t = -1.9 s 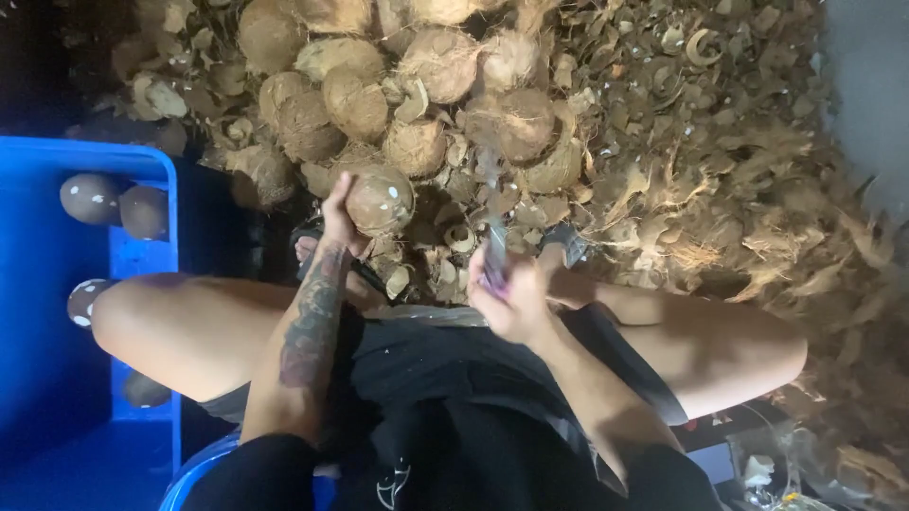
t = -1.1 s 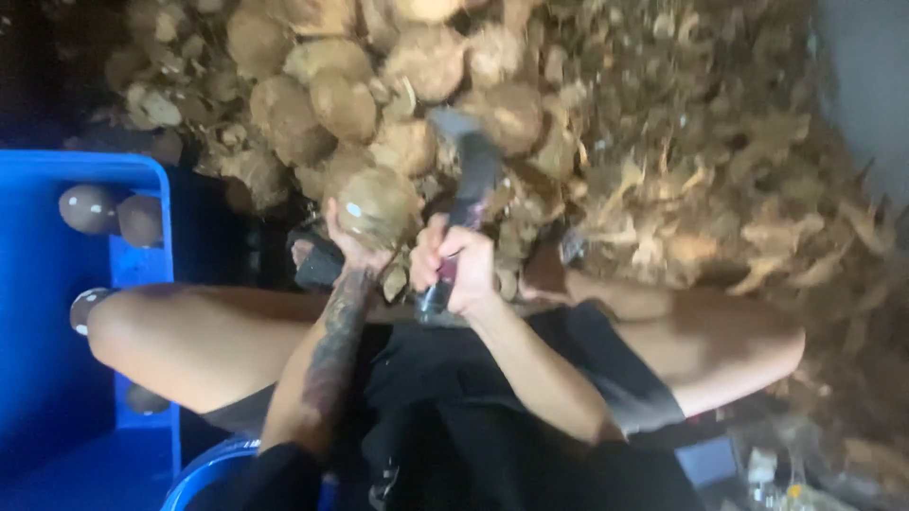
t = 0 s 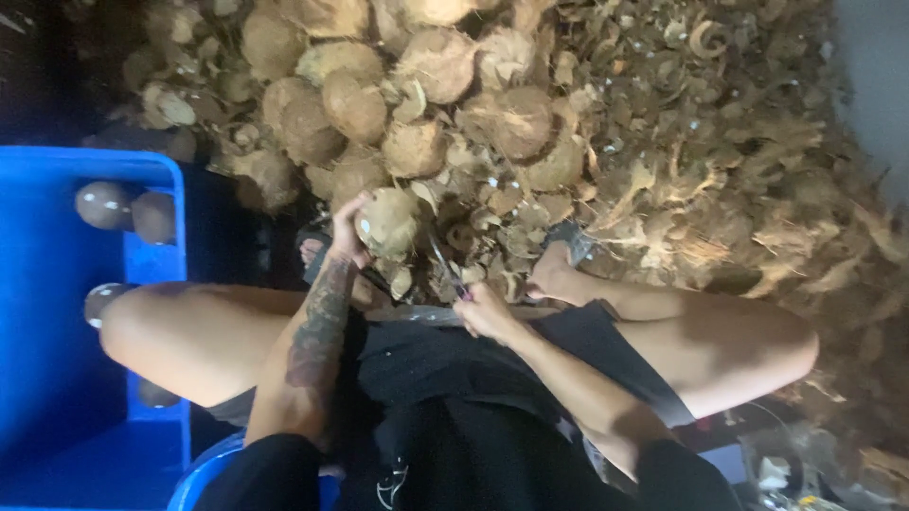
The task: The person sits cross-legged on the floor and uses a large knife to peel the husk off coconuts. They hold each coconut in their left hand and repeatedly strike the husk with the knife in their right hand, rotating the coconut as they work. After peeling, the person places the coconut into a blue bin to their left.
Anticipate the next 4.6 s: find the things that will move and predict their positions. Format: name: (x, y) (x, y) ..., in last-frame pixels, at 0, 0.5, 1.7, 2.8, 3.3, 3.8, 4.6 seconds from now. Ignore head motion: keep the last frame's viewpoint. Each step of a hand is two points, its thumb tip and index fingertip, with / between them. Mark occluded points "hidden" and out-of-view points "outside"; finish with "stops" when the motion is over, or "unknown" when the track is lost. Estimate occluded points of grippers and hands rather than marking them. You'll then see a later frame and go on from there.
brown shelled coconut with white nicks: (388, 221) (407, 218) (389, 220) (385, 199) (379, 204) (390, 207) (381, 208)
large curved knife: (446, 264) (583, 369) (556, 356) (430, 250) (527, 352) (525, 307) (430, 248)
left hand: (366, 190)/(387, 192) (386, 186)/(410, 189) (364, 192)/(388, 193) (351, 182)/(384, 173) (348, 184)/(375, 178) (363, 180)/(392, 179) (361, 187)/(382, 179)
right hand: (456, 305)/(463, 317) (448, 306)/(451, 312) (462, 302)/(464, 300) (437, 307)/(441, 310) (448, 337)/(448, 321) (478, 315)/(482, 321) (444, 297)/(451, 297)

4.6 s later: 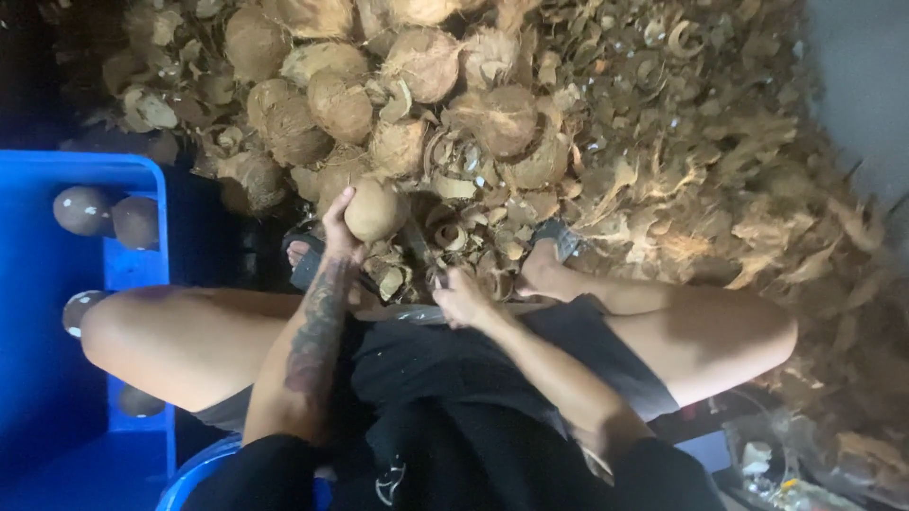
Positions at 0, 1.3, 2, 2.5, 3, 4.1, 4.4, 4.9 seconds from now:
brown shelled coconut with white nicks: (374, 210) (366, 220) (395, 209) (385, 218) (391, 227) (380, 217) (389, 230) (371, 244)
large curved knife: (423, 248) (447, 255) (462, 226) (444, 234) (420, 238) (438, 204) (419, 246) (434, 249)
left hand: (354, 189)/(375, 182) (336, 180)/(375, 180) (369, 190)/(390, 185) (348, 190)/(395, 173) (375, 201)/(397, 189) (343, 185)/(389, 175) (369, 200)/(396, 204) (360, 210)/(373, 215)
right hand: (437, 297)/(443, 297) (460, 302)/(462, 296) (451, 282)/(455, 284) (451, 289)/(455, 286) (440, 291)/(438, 262) (451, 269)/(456, 263) (443, 287)/(440, 270) (460, 276)/(458, 243)

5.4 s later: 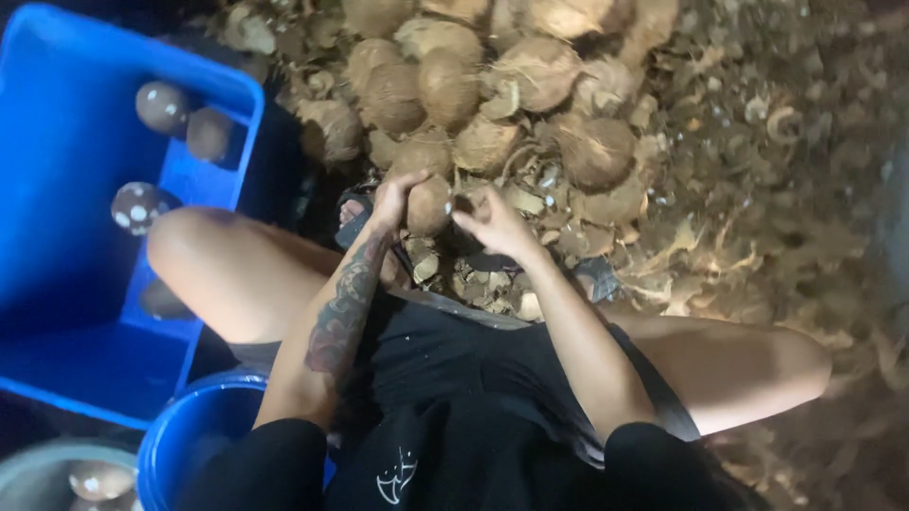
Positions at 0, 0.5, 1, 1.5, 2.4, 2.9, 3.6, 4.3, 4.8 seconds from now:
brown shelled coconut with white nicks: (429, 204) (181, 102) (260, 161) (279, 156) (269, 143) (263, 136) hidden hidden hidden
large curved knife: (480, 258) (480, 258) (480, 258) (480, 258) (480, 258) (491, 261) (509, 242) (501, 256) (500, 278)
coconut with fibrous husk: (330, 132) (330, 132) (330, 132) (330, 132) (330, 132) (343, 130) (354, 111) (448, 194) (433, 168)
left hand: (432, 171)/(423, 174) (100, 177)/(121, 163) (227, 255)/(220, 265) (224, 251)/(216, 263) (311, 92)/(308, 68) (358, 132)/(333, 100) (338, 77)/(352, 78) (428, 155)/(450, 162) (392, 149)/(427, 146)
right hand: (457, 226)/(477, 217) (211, 151)/(157, 65) (284, 176)/(243, 161) (291, 159)/(275, 154) (480, 108)/(479, 122) (531, 275)/(523, 249) (521, 274)/(523, 261) (492, 300)/(499, 313) (495, 296)/(496, 309)

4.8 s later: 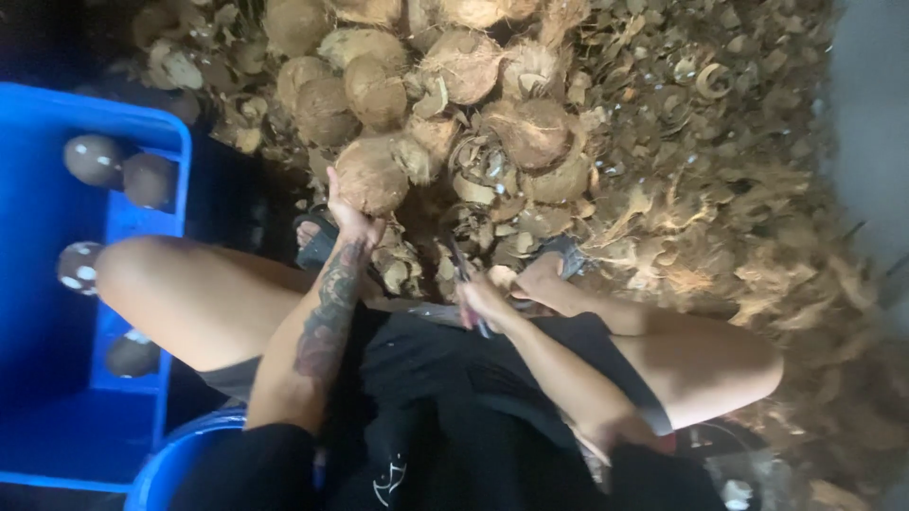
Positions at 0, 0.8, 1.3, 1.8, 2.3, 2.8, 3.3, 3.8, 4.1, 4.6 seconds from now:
large curved knife: (462, 273) (459, 228) (447, 190) (447, 190) (447, 190) (447, 190) (447, 190) (461, 229) (474, 214) (429, 249)
coconut with fibrous husk: (372, 176) (411, 224) (431, 232) (452, 235) (452, 235) (453, 237) (407, 186) (385, 191) (383, 182) (386, 200)
tuft of coconut husk: hidden hidden (433, 209) (488, 174) (500, 203) (688, 161) hidden hidden hidden hidden
left hand: (325, 164)/(363, 155) (400, 180)/(426, 197) (447, 191)/(435, 203) (462, 204)/(454, 205) (443, 198)/(462, 192) (432, 213)/(462, 207) (375, 143)/(402, 158) (355, 162)/(385, 168) (338, 156)/(385, 159) (367, 176)/(388, 175)
right hand: (460, 291)/(463, 304) (473, 244)/(480, 232) (434, 223)/(446, 200) (478, 174)/(477, 177) (492, 209)/(493, 206) (658, 184)/(674, 183) (623, 200)/(643, 205) (480, 270)/(490, 262) (489, 275)/(488, 262) (452, 296)/(454, 295)

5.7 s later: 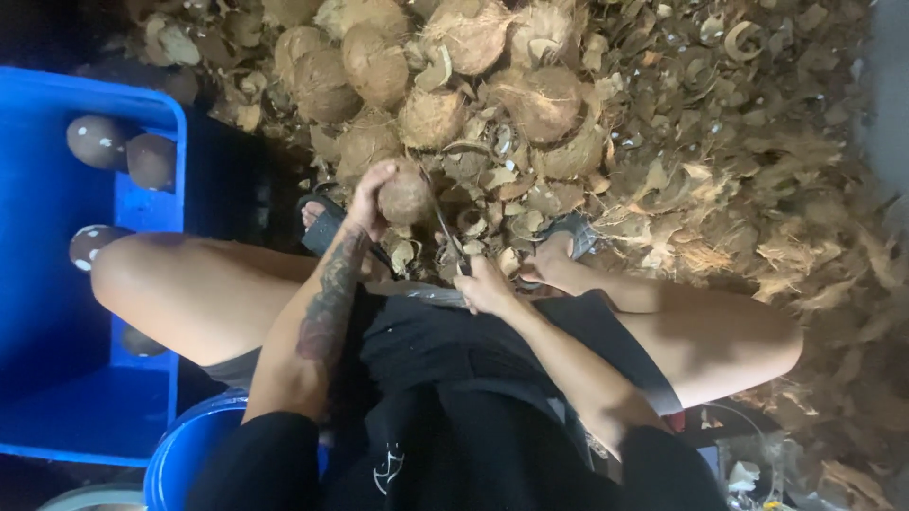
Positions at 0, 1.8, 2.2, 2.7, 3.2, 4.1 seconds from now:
large curved knife: (447, 231) (452, 235) (569, 343) (570, 241) (511, 207) (470, 266)
left hand: (389, 164)/(396, 159) (382, 153)/(400, 164) (367, 155)/(399, 161) (386, 162)/(408, 169) (388, 166)/(404, 167) (368, 162)/(390, 160)

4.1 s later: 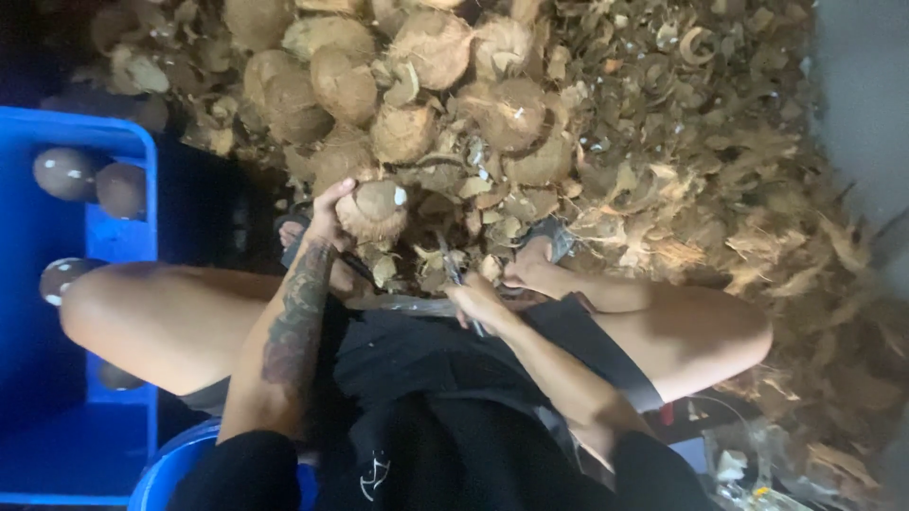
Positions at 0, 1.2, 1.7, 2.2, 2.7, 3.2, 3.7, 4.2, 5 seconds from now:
large curved knife: (454, 277) (485, 247) (439, 241) (422, 242) (565, 383) (512, 226) (441, 229) (435, 253) (420, 274)
coconut with fibrous husk: (374, 209) (390, 191) (374, 193) (375, 198) (373, 205) (378, 205) (374, 205) (376, 216) (384, 219)
left hand: (350, 180)/(372, 177) (392, 190)/(381, 160) (348, 161)/(378, 165) (349, 166)/(380, 172) (354, 169)/(381, 179) (361, 175)/(385, 180) (346, 169)/(372, 164) (370, 177)/(386, 183) (400, 184)/(406, 199)
right hand: (447, 291)/(457, 302) (470, 364)/(471, 363) (451, 303)/(456, 306) (441, 294)/(451, 293) (460, 305)/(461, 297) (457, 299)/(458, 303) (451, 291)/(454, 290) (450, 294)/(456, 300) (470, 316)/(462, 295)

